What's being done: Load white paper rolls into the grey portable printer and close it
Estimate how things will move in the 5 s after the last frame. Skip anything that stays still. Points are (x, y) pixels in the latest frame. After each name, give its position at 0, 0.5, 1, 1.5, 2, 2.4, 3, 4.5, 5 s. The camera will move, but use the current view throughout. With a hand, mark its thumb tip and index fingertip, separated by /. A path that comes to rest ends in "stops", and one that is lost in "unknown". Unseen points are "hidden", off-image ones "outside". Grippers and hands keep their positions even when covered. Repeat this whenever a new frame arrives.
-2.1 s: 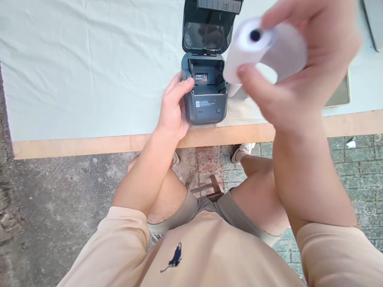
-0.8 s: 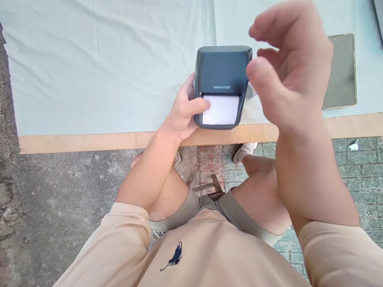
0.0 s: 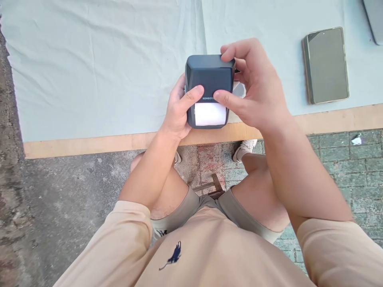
grey portable printer: (209, 91) (213, 88) (212, 91) (197, 82) (191, 76) (195, 77) (194, 79) (204, 87) (205, 92)
white paper roll with narrow core: (210, 113) (212, 108) (212, 92) (274, 26) (273, 51) (273, 62) stops
white paper roll with wide black core: (228, 80) (228, 80) (228, 80) (228, 80) (228, 80) (228, 80) (225, 78) (204, 94) (205, 113)
left hand: (205, 81)/(207, 74) (192, 81)/(202, 84) (198, 79)/(212, 79) (178, 71)/(192, 71) (172, 65)/(187, 67) (177, 65)/(193, 66) (178, 69)/(191, 69) (202, 103)/(198, 76) (203, 91)/(198, 74)
right hand: (220, 95)/(221, 67) (226, 106)/(225, 53) (225, 87)/(219, 83) (303, 26)/outside unknown

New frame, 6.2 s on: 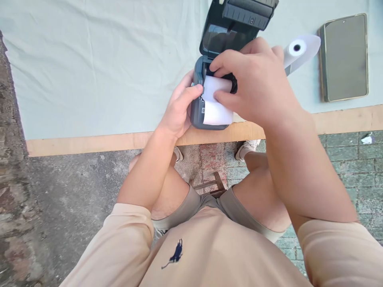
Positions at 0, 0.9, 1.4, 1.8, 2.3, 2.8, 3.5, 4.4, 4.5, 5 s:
grey portable printer: (212, 88) (211, 86) (211, 86) (212, 85) (211, 85) (206, 90) (206, 85) (203, 90) (205, 90) (207, 91)
white paper roll with narrow core: (294, 53) (294, 53) (294, 53) (294, 53) (324, 10) (220, 72) (209, 93) (208, 114) stops
white paper roll with wide black core: (218, 93) (267, 57) (256, 89) (252, 88) stops
left hand: (201, 83)/(210, 72) (196, 77)/(203, 80) (197, 77)/(201, 82) (197, 77)/(202, 80) (196, 77)/(202, 79) (195, 81)/(199, 80) (206, 102)/(200, 75) (200, 90)/(195, 73) (199, 90)/(197, 73) (187, 91)/(199, 76)
right hand: (225, 92)/(212, 77) (254, 64)/(264, 48) (246, 95)/(249, 80) (297, 67)/(322, 39) (299, 36)/(317, 18) (224, 82)/(217, 69) (212, 105)/(217, 104) (214, 89)/(205, 65) (215, 90)/(207, 65) (222, 105)/(206, 66)

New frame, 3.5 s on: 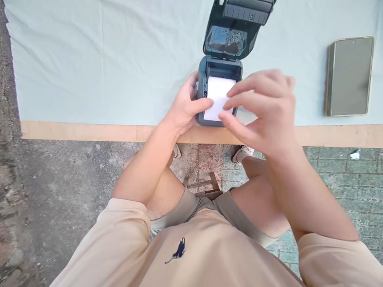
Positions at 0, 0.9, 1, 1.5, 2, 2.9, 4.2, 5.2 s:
white paper roll with narrow core: (220, 94) (216, 114) (216, 114) (217, 113) (221, 91) (326, 57) hidden (265, 75)
white paper roll with wide black core: (264, 95) (264, 95) (264, 95) (264, 95) (264, 95) (264, 95) (261, 76) (220, 96)
left hand: (217, 103)/(213, 75) (213, 90)/(209, 73) (212, 90)/(211, 73) (199, 89)/(213, 76) (209, 87)/(214, 74) (208, 83)/(213, 78) (210, 80)/(215, 81) (218, 101)/(215, 73)
right hand: (224, 107)/(228, 106) (226, 91)/(220, 66) (226, 92)/(222, 67) (231, 107)/(222, 67) (232, 87)/(221, 78) (333, 50)/(322, 28) (259, 93)/(278, 63) unknown

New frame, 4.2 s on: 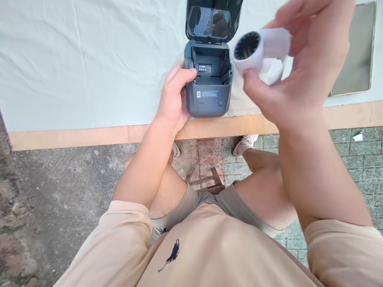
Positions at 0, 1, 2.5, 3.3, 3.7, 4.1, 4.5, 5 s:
white paper roll with narrow core: hidden (258, 56) (258, 56) (258, 56) (258, 56) (258, 56) (255, 57) (294, 8)
white paper roll with wide black core: (251, 54) (209, 84) (208, 81) (289, 47) (329, 30) (310, 40) stops
left hand: (197, 66)/(202, 67) (207, 90)/(201, 58) (185, 68)/(199, 58) (184, 58)/(197, 65) (188, 56)/(198, 62) (193, 57)/(198, 64) stops

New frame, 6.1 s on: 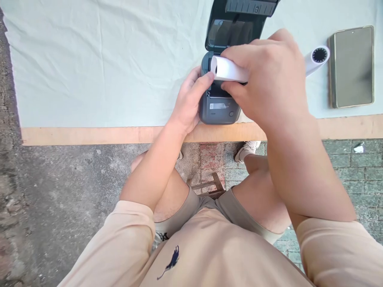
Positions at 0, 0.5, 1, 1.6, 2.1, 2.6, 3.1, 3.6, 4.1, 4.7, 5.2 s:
grey portable printer: (220, 88) (219, 88) (219, 86) (222, 85) (223, 93) (221, 89) (220, 86) (221, 80) (221, 86) (223, 77) (225, 75)
white paper roll with narrow core: (230, 69) (232, 71) (220, 81) (224, 95) (225, 112) (225, 103) (222, 101) (227, 75) (231, 84) outside (349, 69)
left hand: (213, 67)/(218, 74) (212, 66)/(220, 72) (210, 65)/(219, 70) (221, 99)/(215, 69) (219, 104)/(216, 71) (202, 77)/(217, 65) (200, 78)/(213, 60) (214, 79)/(216, 59) (216, 80)/(222, 65) (211, 70)/(219, 65) (212, 69)/(220, 66)
right hand: (231, 83)/(225, 76) (229, 80)/(226, 66) (226, 80)/(227, 93) (263, 58)/(275, 5) (221, 90)/(220, 62) (234, 75)/(240, 55) (240, 92)/(235, 66) (248, 56)/(242, 58) (236, 90)/(225, 69) (369, 52)/outside (305, 77)/(320, 56)

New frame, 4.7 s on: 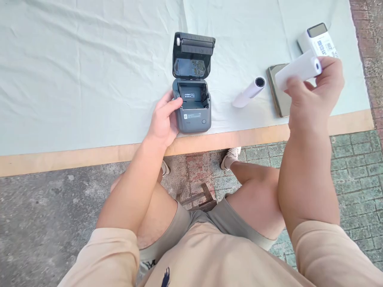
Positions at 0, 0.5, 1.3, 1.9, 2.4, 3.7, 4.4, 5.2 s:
white paper roll with narrow core: (298, 71) (268, 97) stops
white paper roll with wide black core: (250, 92) (250, 92) (196, 103) (194, 102) (198, 108) (197, 105) (205, 90) (227, 99)
left hand: (181, 96)/(188, 92) (182, 95)/(188, 93) (185, 102)/(189, 90) (187, 103)/(186, 93) (194, 119)/(187, 92) (180, 95)/(189, 94) (184, 98)/(190, 93) (183, 97)/(191, 96)
right hand: (287, 82)/(302, 69) (255, 98)/(260, 84) (196, 109)/(194, 85) (194, 102)/(193, 99) (219, 77)/(228, 41) (214, 81)/(225, 90) (213, 99)/(204, 81) (249, 101)/(259, 76)

